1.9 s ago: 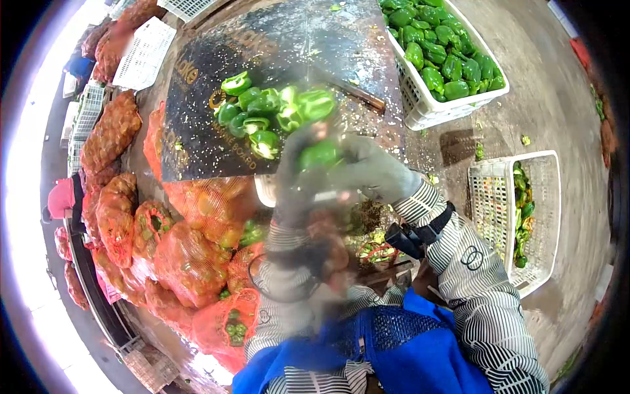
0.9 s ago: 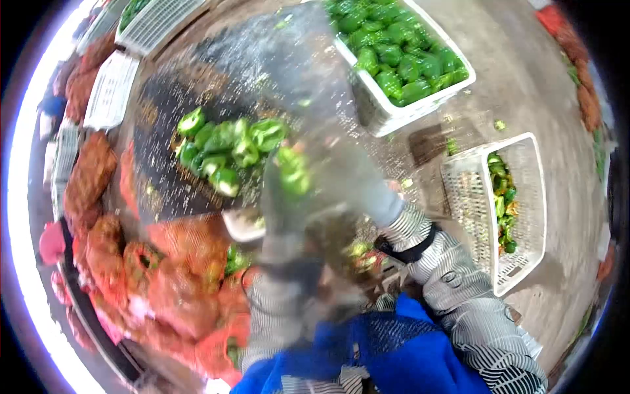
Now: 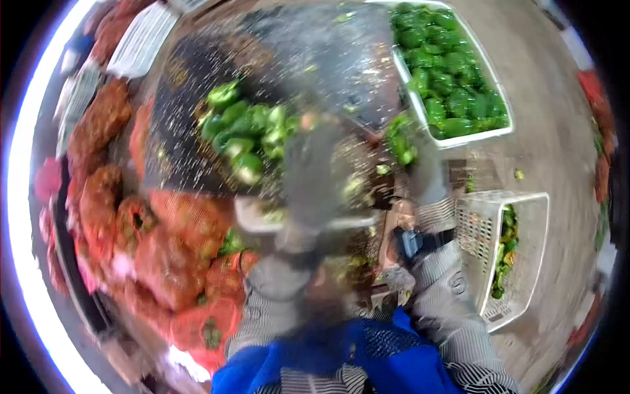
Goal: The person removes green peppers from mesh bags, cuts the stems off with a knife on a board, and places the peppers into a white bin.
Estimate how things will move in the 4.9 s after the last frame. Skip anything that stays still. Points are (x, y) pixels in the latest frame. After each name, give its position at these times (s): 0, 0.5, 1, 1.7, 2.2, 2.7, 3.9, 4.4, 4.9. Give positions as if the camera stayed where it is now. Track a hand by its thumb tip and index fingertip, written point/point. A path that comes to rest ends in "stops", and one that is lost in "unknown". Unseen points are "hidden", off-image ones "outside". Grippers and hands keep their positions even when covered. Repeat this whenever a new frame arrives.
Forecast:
cut green pepper: (248, 167) (250, 158) (266, 185) (257, 219) (267, 228) hidden hidden hidden hidden
cut green pepper: (237, 148) (237, 148) (237, 148) (237, 148) (237, 148) (237, 148) (237, 148) (270, 152) (269, 205)
left hand: (339, 151)/(332, 123) (264, 165)/(235, 142) (236, 174)/(225, 136) (260, 217)/(254, 169) (243, 200)/(249, 172) (279, 203)/(249, 189) (245, 141)/(236, 131) (256, 149)/(253, 148) (248, 177)/(259, 159)
right hand: (406, 134)/(412, 117) (438, 85)/(446, 73) (281, 207)/(264, 166) (268, 252)/(267, 219) (280, 252)/(279, 203) (302, 188)/(300, 155) (414, 38)/(420, 28) (331, 70)/(321, 57) (276, 217)/(265, 193)

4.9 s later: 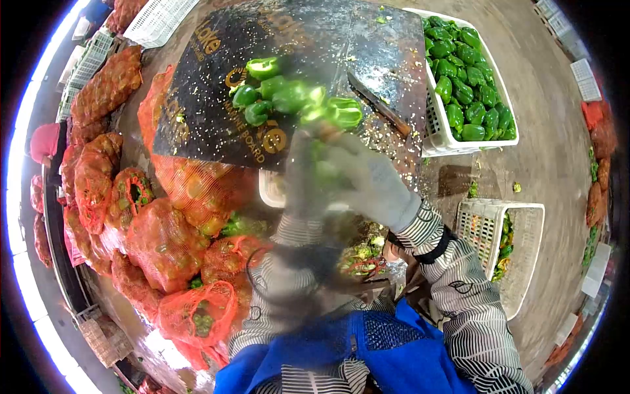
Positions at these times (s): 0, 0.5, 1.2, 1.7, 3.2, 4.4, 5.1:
cut green pepper: (325, 167) (336, 166) (350, 165) (324, 153) hidden hidden hidden
green pepper piece: (313, 114) (313, 114) (313, 114) (313, 114) (313, 114) (375, 137) (369, 139)
left hand: (310, 136)/(320, 122) (355, 158)/(352, 138) (350, 136)/(358, 125) (288, 126)/(326, 111) (312, 113)/(309, 104) (380, 130)/(380, 117) (386, 129)/(385, 131)
right hand: (332, 180)/(328, 152) (330, 189)/(333, 161) (348, 172)/(345, 156) (351, 178)/(347, 155) (454, 55)/(460, 40) (389, 138)/(401, 93) (395, 136)/(376, 93)

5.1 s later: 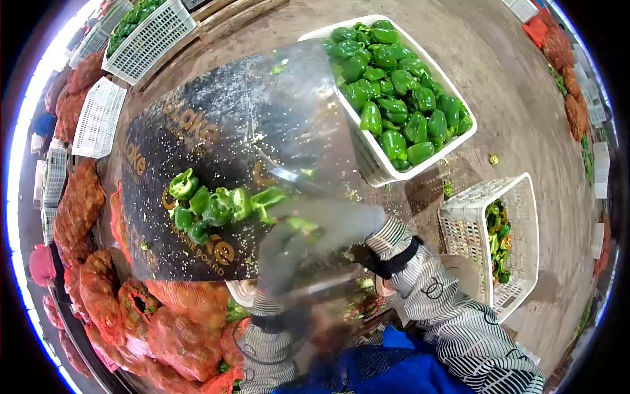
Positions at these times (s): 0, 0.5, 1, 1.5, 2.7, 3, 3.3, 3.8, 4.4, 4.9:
green pepper half: (241, 204) (241, 204) (241, 204) (241, 204) (259, 232) (251, 242) (284, 201) (268, 220) (262, 227) (260, 228)
left hand: (302, 234)/(303, 234) (259, 228)/(250, 221) (281, 226)/(270, 210) (257, 222)/(242, 207) (256, 269)/(246, 252) (268, 263)/(265, 251) (273, 249)/(263, 233) (263, 238)/(256, 225) (250, 246)/(243, 237) (259, 254)/(246, 237)
right hand: (313, 241)/(276, 204) (346, 86)/(345, 66) (273, 215)/(266, 193) (383, 60)/(385, 46) (272, 259)/(252, 245) (277, 255)/(261, 242) (291, 214)/(278, 199) (282, 233)/(269, 225) (262, 241)/(261, 229) (267, 246)/(250, 220)

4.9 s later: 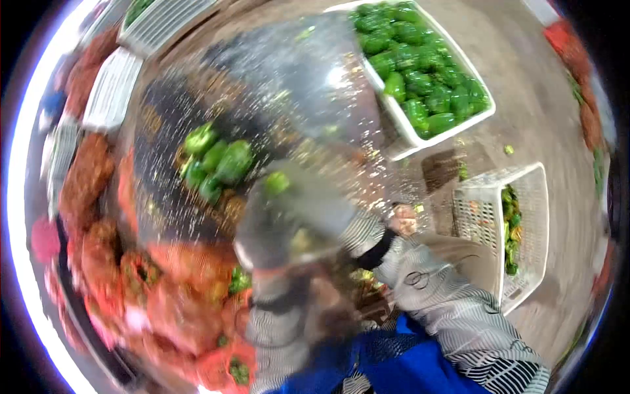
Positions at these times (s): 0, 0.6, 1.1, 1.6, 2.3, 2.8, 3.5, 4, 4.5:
green pepper half: (277, 183) (421, 45) hidden hidden hidden hidden hidden hidden hidden
dark green pepper piece: (211, 188) (217, 189) (222, 189) (230, 231) (254, 248) (317, 200) hidden hidden hidden
green pepper half with white core: hidden hidden hidden (297, 151) (297, 151) (297, 151) (297, 151) (290, 173) (273, 228)
left hand: (278, 198)/(265, 179) (226, 178)/(212, 165) (224, 191)/(208, 179) (213, 224)/(224, 200) (252, 232)/(235, 222) (301, 210)/(293, 184) (289, 165)/(270, 143) (292, 179)/(280, 163) (261, 225)/(251, 193)
right hand: (286, 194)/(270, 166) (412, 57)/(417, 38) (358, 87)/(351, 70) (253, 250)/(231, 222) (251, 256)/(251, 242) (316, 231)/(304, 200) (409, 80)/(409, 63) (303, 165)/(298, 150) (285, 236)/(275, 209)

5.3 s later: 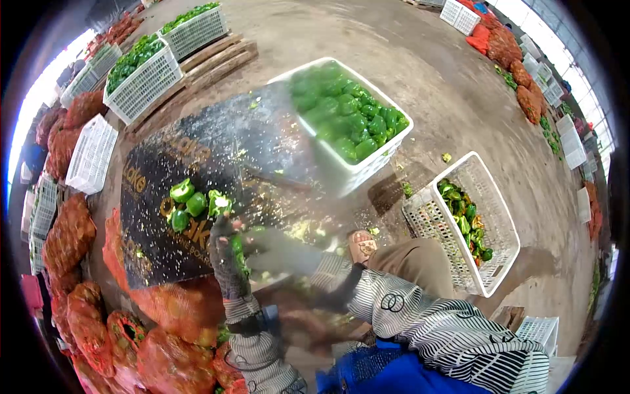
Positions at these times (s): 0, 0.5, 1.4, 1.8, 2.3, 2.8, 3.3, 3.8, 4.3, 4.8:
cut green pepper: (219, 204) (219, 204) (219, 204) (219, 204) (219, 204) (239, 203) (242, 207) (246, 211) (249, 216) (344, 85)
green pepper half with white core: (239, 252) (234, 250) (265, 241) (373, 97) hidden hidden hidden hidden hidden hidden
left hand: (218, 236)/(223, 209) (209, 241)/(223, 218) (249, 221)/(248, 207) (220, 205)/(208, 193) (220, 203)/(207, 192) (234, 201)/(217, 183) (224, 212)/(231, 198) (228, 221)/(229, 212) (232, 210)/(212, 192) (176, 189)/(165, 179)
right hand: (251, 261)/(239, 245) (238, 266)/(234, 249) (266, 251)/(256, 230) (365, 97)/(369, 87) (335, 100)/(335, 90) (236, 196)/(234, 199) (240, 232)/(233, 225) (238, 236)/(237, 224) (234, 226)/(229, 219) (348, 84)/(343, 69)

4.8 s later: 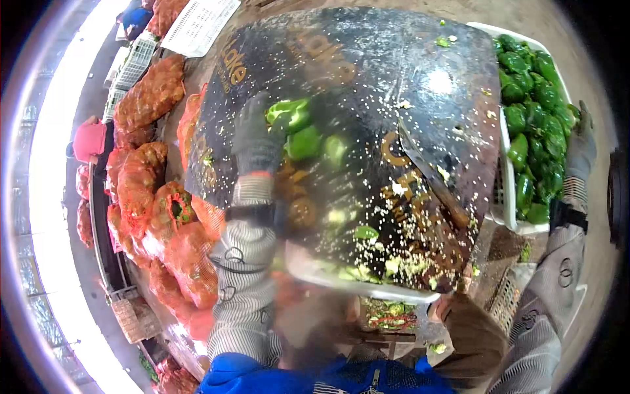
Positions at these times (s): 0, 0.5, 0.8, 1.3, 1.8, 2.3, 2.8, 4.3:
open green pepper half: (288, 114) (365, 151) (505, 252) hidden outside hidden (565, 136) hidden
smooth green pepper piece: (303, 144) (303, 144) (303, 144) (303, 144) (303, 144) (303, 144) (303, 144) (547, 58)
left hand: (277, 117)/(263, 96) (368, 127)/(353, 25) unknown
right hand: (574, 122)/(579, 99) (507, 114)/(477, 96) unknown

